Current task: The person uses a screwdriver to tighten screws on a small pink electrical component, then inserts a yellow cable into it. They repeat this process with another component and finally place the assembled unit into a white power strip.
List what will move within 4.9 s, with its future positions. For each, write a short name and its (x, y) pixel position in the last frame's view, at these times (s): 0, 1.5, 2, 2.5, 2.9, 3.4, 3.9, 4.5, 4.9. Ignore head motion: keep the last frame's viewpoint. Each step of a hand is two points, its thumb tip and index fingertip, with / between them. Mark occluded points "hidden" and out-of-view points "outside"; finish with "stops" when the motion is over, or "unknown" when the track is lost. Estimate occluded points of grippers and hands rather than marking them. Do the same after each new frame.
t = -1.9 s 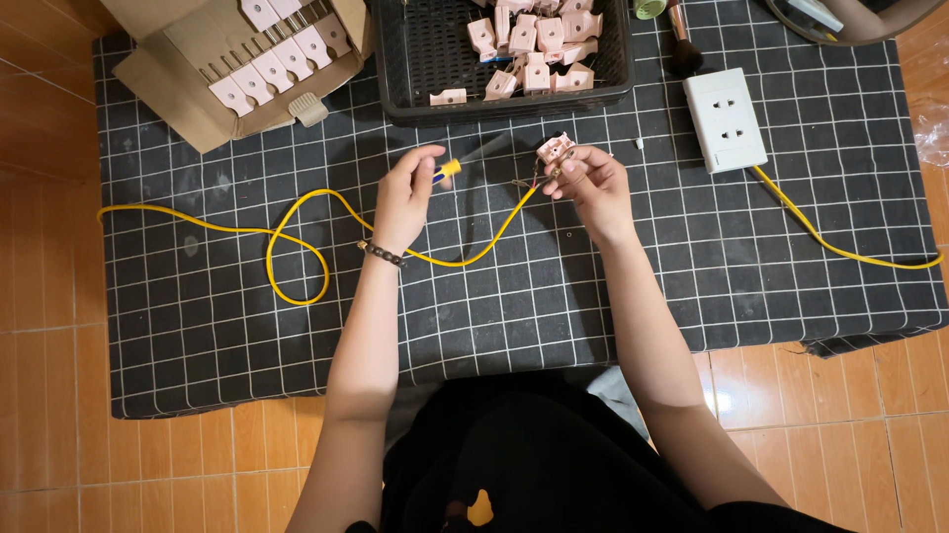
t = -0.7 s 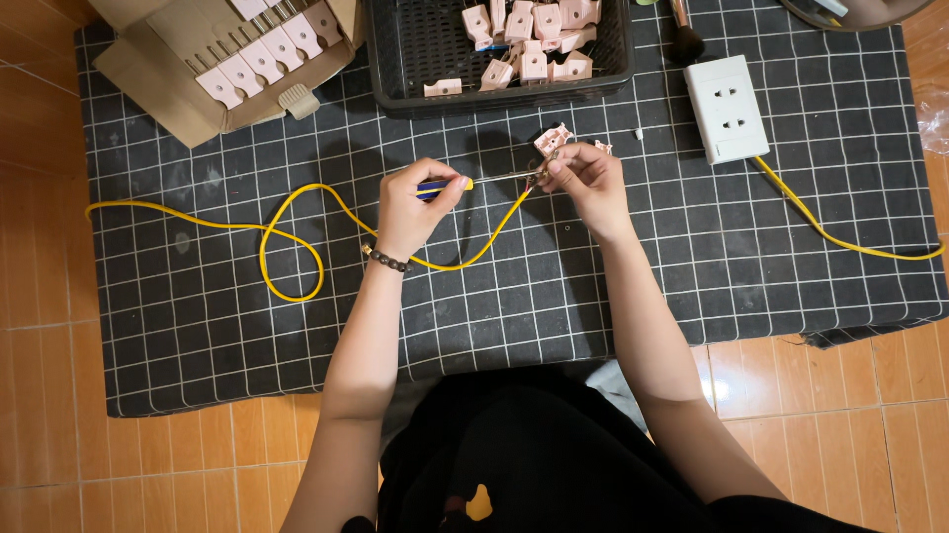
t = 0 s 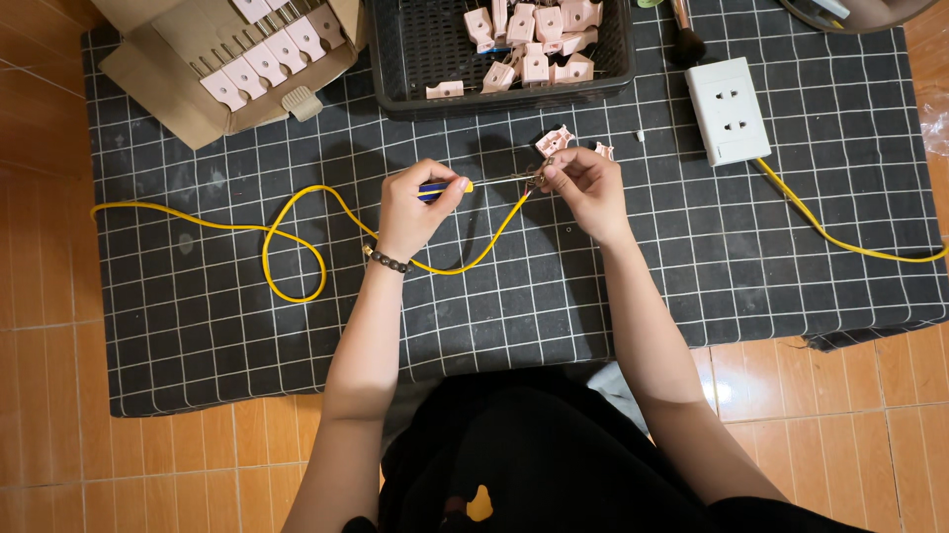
yellow and blue screwdriver: (470, 187) (473, 187) (468, 174) (474, 181) (471, 185) (471, 186) (500, 218) (501, 201) (518, 216)
metal plug prong: (543, 172) (543, 170) (551, 169) (550, 172) (541, 174) (541, 173) (558, 155) (542, 144) hidden
left hand: (465, 177)/(460, 182) (468, 183)/(468, 176) (465, 180)/(461, 164) (473, 189)/(474, 176) (467, 179)/(471, 178) (468, 184)/(475, 164) (505, 225)/(502, 214) (506, 205)/(508, 188) (511, 219)/(533, 199)
right hand: (547, 169)/(549, 167) (547, 165)/(547, 163) (560, 152)/(556, 151) (557, 160)/(555, 158) (544, 167)/(544, 163) (546, 163)/(545, 162) (572, 144)/(565, 142) (532, 171)/(533, 164) (575, 144)/(573, 140)

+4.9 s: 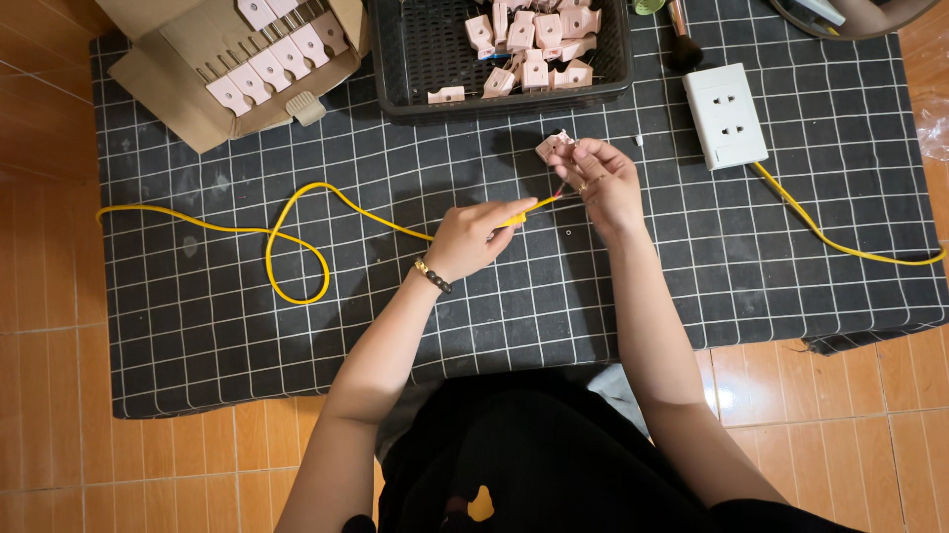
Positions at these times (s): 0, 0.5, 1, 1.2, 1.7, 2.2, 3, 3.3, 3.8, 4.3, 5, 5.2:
yellow and blue screwdriver: (519, 219) (514, 212) (516, 215) (519, 218) (517, 221) (520, 223) (486, 194) stops
metal plug prong: (590, 182) (584, 171) (580, 180) (589, 185) (586, 191) (585, 191) (576, 184) (577, 184) (560, 189) stops
left hand: (511, 222)/(534, 202) (507, 216)/(529, 193) (507, 219)/(532, 197) (509, 224)/(533, 207) (504, 225)/(533, 207) (510, 227)/(534, 207) (482, 201)/(487, 188) (480, 202)/(485, 188) (475, 192)/(476, 189) (485, 196)/(490, 183) (485, 196)/(499, 188) (472, 186)/(478, 170)
right hand: (575, 148)/(572, 144) (579, 155)/(573, 154) (576, 162)/(572, 162) (574, 165)/(570, 163) (571, 169)/(567, 165) (570, 165)/(565, 163) (563, 164)/(563, 159) (563, 163)/(564, 158) (548, 170)/(554, 162) (551, 166)/(557, 159) stops

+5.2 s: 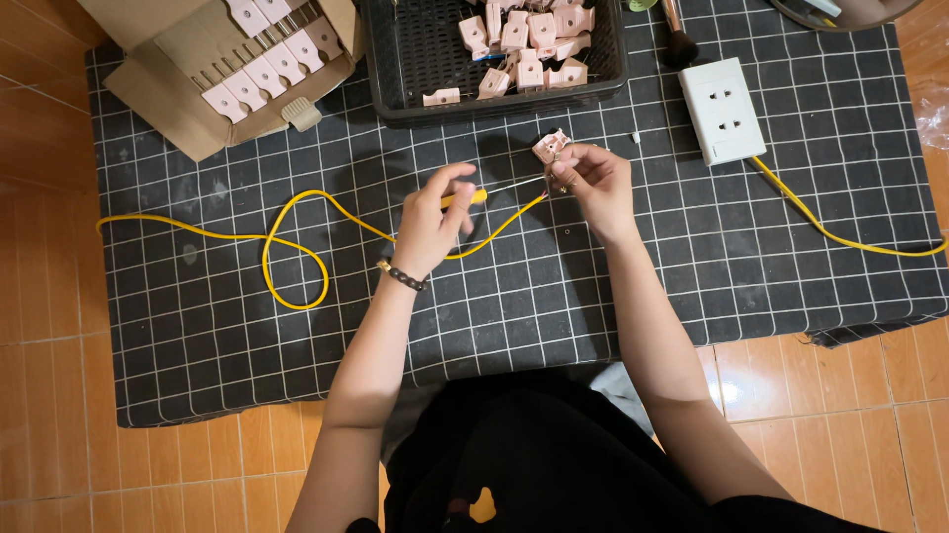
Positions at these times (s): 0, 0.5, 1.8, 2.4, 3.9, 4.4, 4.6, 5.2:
yellow and blue screwdriver: (482, 195) (490, 192) (457, 188) stops
pink plug housing half: hidden hidden (591, 170) (592, 169) (560, 160) (541, 163) (532, 170) (527, 171)
metal plug prong: hidden hidden (511, 147) (505, 147) (530, 165) (524, 158) (523, 158) (515, 157)
metal plug prong: (558, 184) (563, 183) (521, 153) (520, 153) (545, 177) (536, 168) stops
left hand: (467, 189)/(473, 172) (486, 198)/(499, 194) (510, 203)/(512, 186) (510, 202)/(511, 185) (517, 214)/(522, 178) (516, 213)/(521, 186) stops
right hand: (549, 163)/(554, 156) (557, 159)/(559, 155) (580, 145)/(584, 136) (601, 183)/(584, 153) (552, 158)/(545, 152) (536, 178)/(524, 154) (532, 191)/(516, 154) (521, 180)/(510, 160)

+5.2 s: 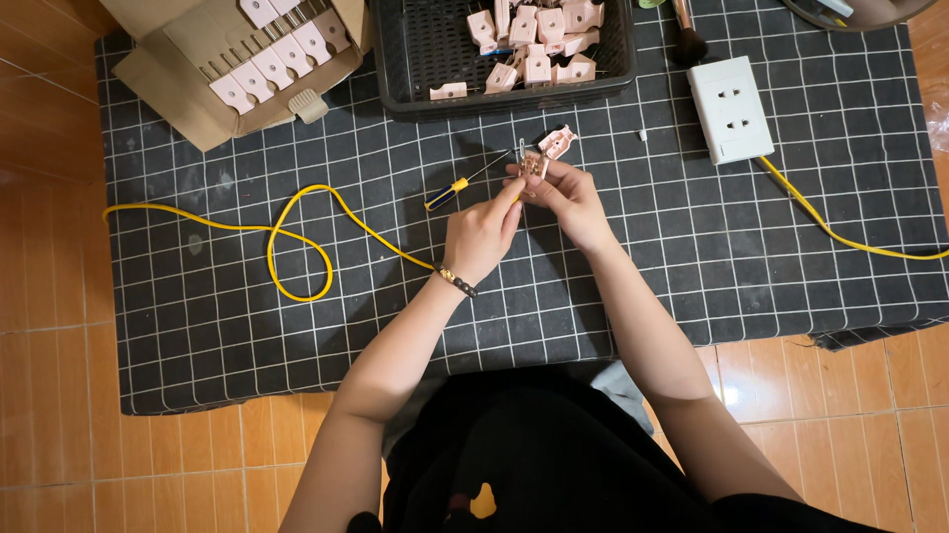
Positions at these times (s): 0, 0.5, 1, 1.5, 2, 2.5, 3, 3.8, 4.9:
yellow cable: (317, 187) (321, 185) (321, 187) (334, 190) (335, 201) stops
pink plug housing half: (534, 167) (531, 168) (538, 169) (551, 169) (507, 205) (507, 207) (506, 207) (534, 180) (515, 201)
metal plug prong: (522, 152) (519, 153) (529, 149) (539, 144) hidden hidden hidden (523, 159) (503, 188)
metal plug prong: (537, 161) (537, 162) hidden hidden hidden hidden hidden hidden (518, 178)
left hand: (518, 204)/(524, 181) (517, 204)/(532, 184) (527, 211)/(540, 183) (516, 198)/(518, 195) (508, 190)/(510, 166) (510, 188)/(516, 180) (502, 188)/(507, 185) (526, 199)/(507, 164) (499, 190)/(508, 173)
right hand: (528, 176)/(517, 156) (525, 173)/(513, 159) (541, 159)/(521, 159) (555, 153)/(532, 156) (502, 198)/(495, 212) (490, 209)/(490, 224) (493, 209)/(492, 222) (539, 164)/(522, 170) (518, 186)/(501, 200)

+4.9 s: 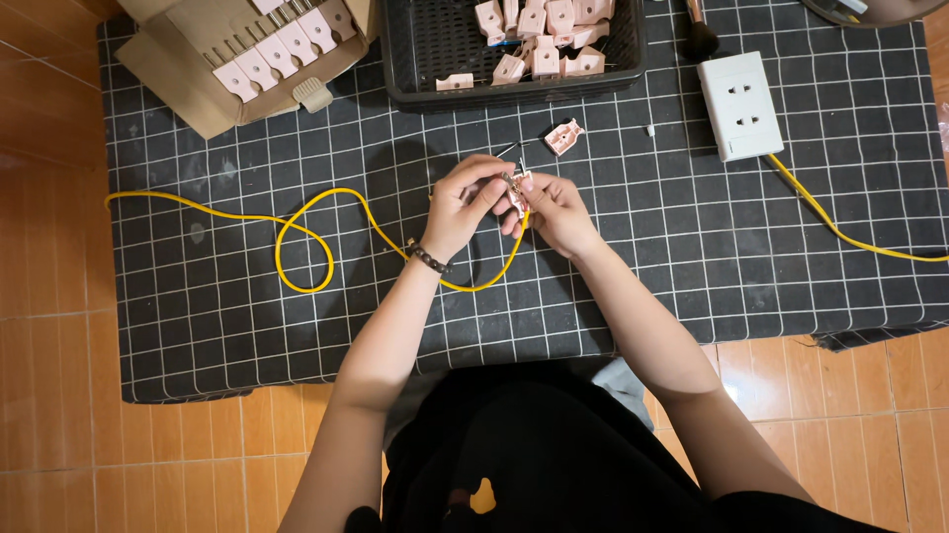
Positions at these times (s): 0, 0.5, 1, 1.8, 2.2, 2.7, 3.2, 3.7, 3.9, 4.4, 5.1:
pink plug housing half: (519, 192) (515, 205) (518, 202) (527, 183) (532, 178) (519, 194) (520, 197) (530, 184) (526, 181) stops
pink plug housing half: (564, 136) (564, 136) (564, 136) (564, 136) (564, 136) (564, 136) (562, 128) (494, 155) (498, 161) (521, 170) (521, 168)
metal plug prong: (507, 179) (507, 182) (506, 184) (523, 164) (530, 157) (514, 170) (512, 175) (523, 160) (523, 155) hidden hidden
metal plug prong: (522, 169) (511, 180) (520, 178) (535, 162) (542, 158) (527, 171) (526, 172) (535, 159) (537, 156) hidden hidden
left hand: (503, 180)/(512, 163) (501, 181)/(507, 184) (506, 180)/(513, 176) (531, 198)/(529, 170) (533, 201)/(528, 172) (500, 162)/(506, 152) (565, 142)/(574, 119) (493, 150)/(493, 139) (483, 163)/(482, 137) (530, 188)/(533, 184) (523, 192)/(531, 175)
right hand: (523, 177)/(504, 191) (514, 197)/(496, 207) (513, 199)/(497, 201) (517, 177)/(512, 175) (525, 168)/(518, 171) (508, 188)/(500, 186) (512, 195)/(499, 191) (523, 179)/(512, 176) (521, 173)/(511, 172) (519, 178)/(513, 167) (522, 187)/(511, 155)

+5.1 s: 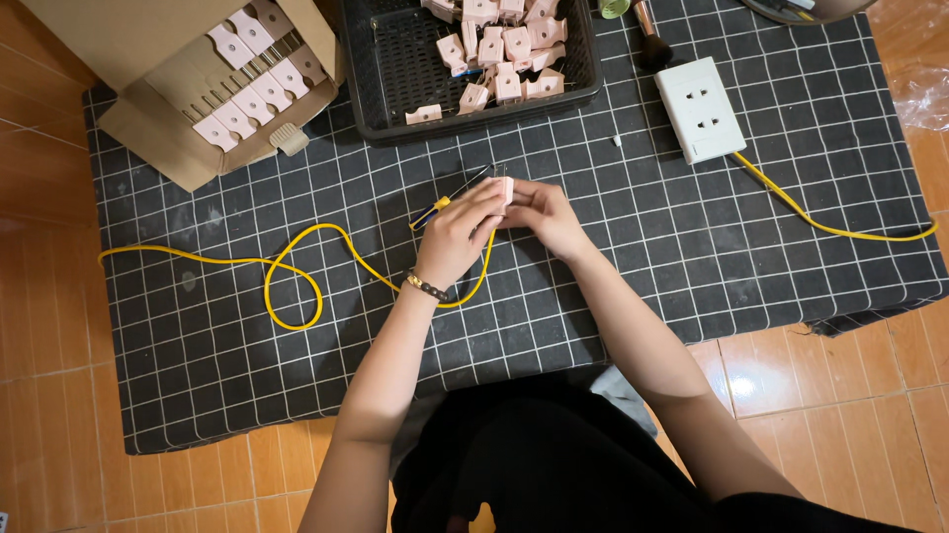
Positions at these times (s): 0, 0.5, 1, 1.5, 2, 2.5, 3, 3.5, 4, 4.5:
yellow cable: (325, 227) (323, 228) (324, 230) (330, 244) (328, 241) (307, 227) (308, 224) (308, 226) stops
pink plug housing half: (501, 198) (503, 200) (477, 285) (517, 296) (521, 233) (493, 198) (482, 198) (461, 192) (471, 200) (475, 203)
pink plug housing half: (498, 192) (502, 196) (475, 281) (518, 294) (522, 232) (493, 196) (483, 200) (461, 196) (472, 205) (476, 208)
left hand: (502, 215)/(508, 198) (506, 221)/(505, 191) (489, 206)/(492, 195) (497, 169)/(493, 170) (482, 190)/(479, 180) (475, 204)/(477, 191) (485, 202)/(472, 173) (463, 192)/(462, 173) (474, 198)/(473, 183) (479, 201)/(480, 188)
right hand: (501, 210)/(488, 180) (492, 200)/(489, 183) (471, 292)/(464, 288) (505, 299)/(505, 296) (508, 238)/(511, 234) (480, 208)/(486, 190) (472, 218)/(476, 191) (514, 236)/(512, 219) (558, 243)/(558, 232) (558, 247)/(558, 240)

